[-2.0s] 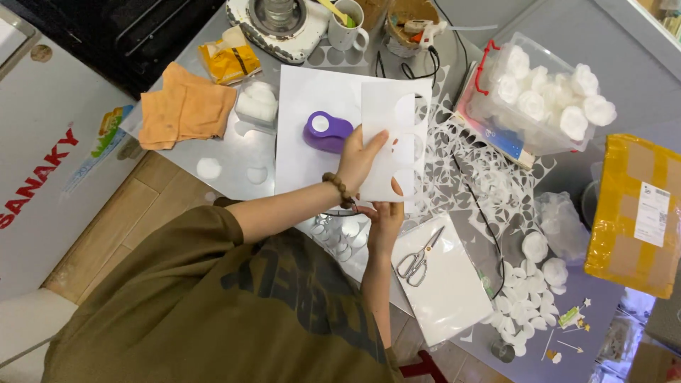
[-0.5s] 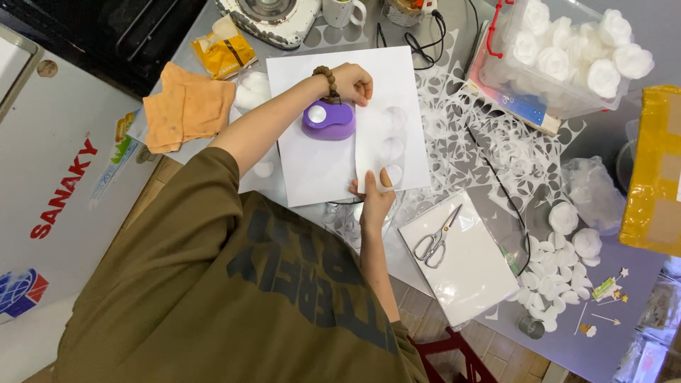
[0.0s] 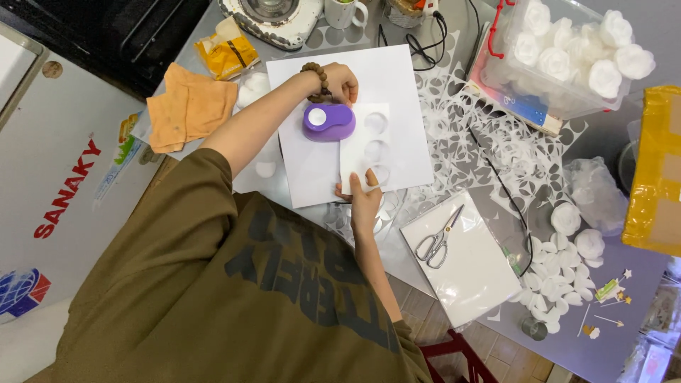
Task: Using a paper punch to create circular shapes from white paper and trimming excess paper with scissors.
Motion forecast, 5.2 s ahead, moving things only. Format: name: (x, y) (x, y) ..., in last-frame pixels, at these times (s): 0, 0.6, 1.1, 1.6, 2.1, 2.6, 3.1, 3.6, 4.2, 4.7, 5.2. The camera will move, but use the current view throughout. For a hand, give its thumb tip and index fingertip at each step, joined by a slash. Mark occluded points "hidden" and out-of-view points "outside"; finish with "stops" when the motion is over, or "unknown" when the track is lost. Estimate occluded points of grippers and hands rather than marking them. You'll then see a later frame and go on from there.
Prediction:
white paper strip with holes: (365, 147) (346, 151) (349, 152) (346, 130) (343, 123) (345, 118) (333, 86) (329, 85) (373, 97) (431, 204) (431, 204)
left hand: (347, 108)/(350, 102) (354, 122)/(330, 107) (348, 123)/(332, 108) (353, 118)/(334, 80) (346, 117)/(333, 98) (343, 109)/(329, 93) (352, 109)/(334, 85) (346, 113)/(331, 99) (343, 93)/(328, 60) (321, 123)/(315, 102) (328, 115)/(314, 100)
right hand: (355, 173)/(366, 169) (339, 173)/(340, 170) (342, 177)/(343, 174) (338, 150)/(356, 132) (335, 142)/(357, 122) (355, 146)/(353, 142) (353, 128)/(353, 130) (350, 127)/(355, 129) (386, 136)/(392, 132) (432, 225)/(437, 225) (433, 224)/(436, 229)

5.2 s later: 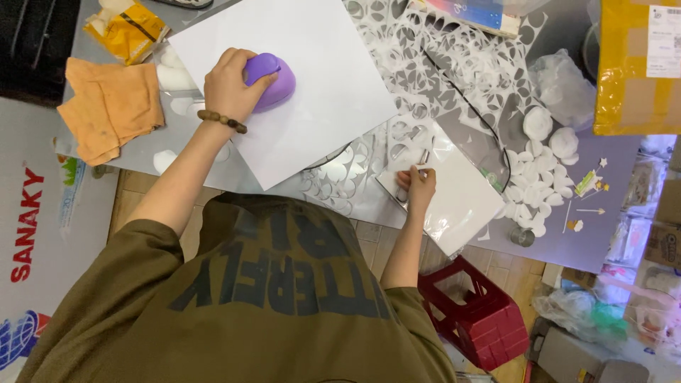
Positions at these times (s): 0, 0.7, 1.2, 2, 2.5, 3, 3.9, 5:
purple paper punch: (268, 82) (264, 76) (316, 159) (288, 139) (315, 151) (287, 120) (321, 77) (321, 77)
stack of white paper circles: hidden (271, 73) (282, 101) (300, 144) (307, 150) (313, 155) (328, 171) (284, 165)
left hand: (275, 76)/(255, 62) (231, 51)/(255, 56) (307, 172)/(294, 144) (255, 119)/(274, 126) (305, 159)/(297, 140) (251, 101)/(276, 101) (299, 120)/(284, 115) (272, 182)/(260, 179)
right hand: (414, 166)/(419, 171) (379, 122)/(386, 107) (338, 141)/(310, 129) (341, 140)/(308, 123) (334, 133)/(313, 120) (336, 137)/(318, 122) (375, 147)/(315, 129) (323, 135)/(272, 137)

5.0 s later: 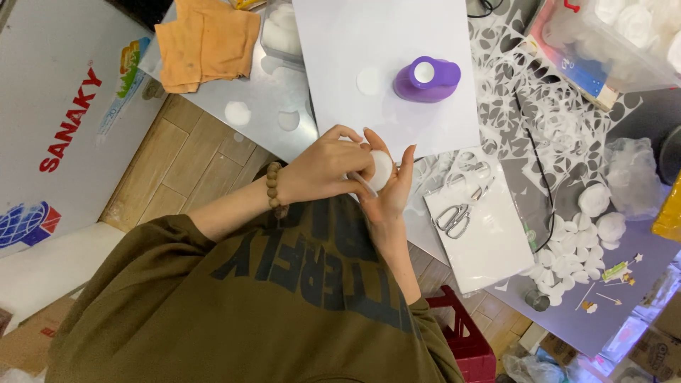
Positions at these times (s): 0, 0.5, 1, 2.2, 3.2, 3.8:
stack of white paper circles: (376, 170) (276, 147) (243, 92) (255, 93) (264, 94) (265, 94)
left hand: (365, 186)/(357, 180) (266, 142)/(274, 133) (250, 92)/(256, 82) (248, 91)/(254, 77) (259, 91)/(277, 60) (261, 92)/(280, 62)
right hand: (416, 149)/(368, 138) (308, 117)/(264, 103) (277, 143)/(276, 122) (268, 75)/(283, 56) (267, 90)/(286, 66) (265, 89)/(276, 72)

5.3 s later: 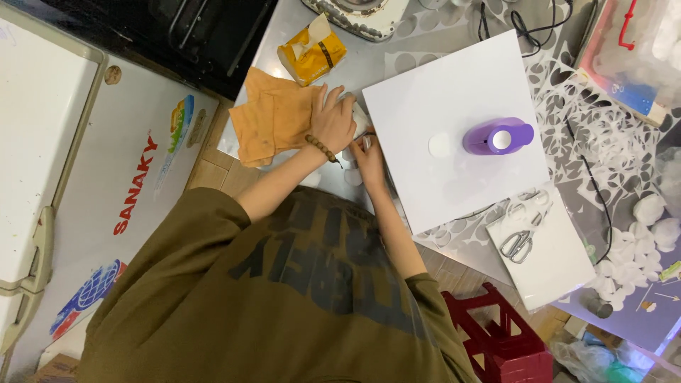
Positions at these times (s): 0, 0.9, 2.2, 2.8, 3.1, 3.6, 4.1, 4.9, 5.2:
single white paper circle: (441, 145) (441, 145) (441, 155) (353, 172) (340, 172) (324, 173) stops
left hand: (349, 116)/(352, 96) (338, 109)/(344, 104) (349, 101)/(350, 96) (301, 178)/(296, 163) (313, 169)/(312, 156) (325, 123)/(329, 119) (331, 117)/(331, 119) (324, 119)/(328, 120) (324, 121)/(328, 122)
right hand: (350, 141)/(366, 130) (355, 152)/(361, 150) (430, 156)/(442, 151) (353, 183)/(363, 170) (334, 178)/(337, 165) (321, 194)/(323, 166) (329, 166)/(333, 146) stops

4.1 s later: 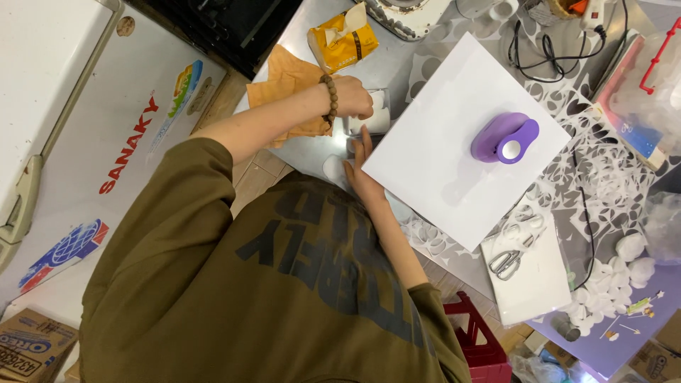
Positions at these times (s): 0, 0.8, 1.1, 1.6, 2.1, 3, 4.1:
left hand: (356, 114)/(355, 116) (348, 114)/(352, 116) (348, 117)/(351, 118) (348, 117)/(350, 114) (347, 115)/(353, 114) (364, 98)/(363, 99) (360, 118)/(351, 111)
right hand: (347, 163)/(355, 143) (346, 158)/(350, 143) (347, 159)/(352, 142) (348, 159)/(353, 141) (347, 160)/(352, 141) (349, 160)/(349, 143) (361, 152)/(385, 132)

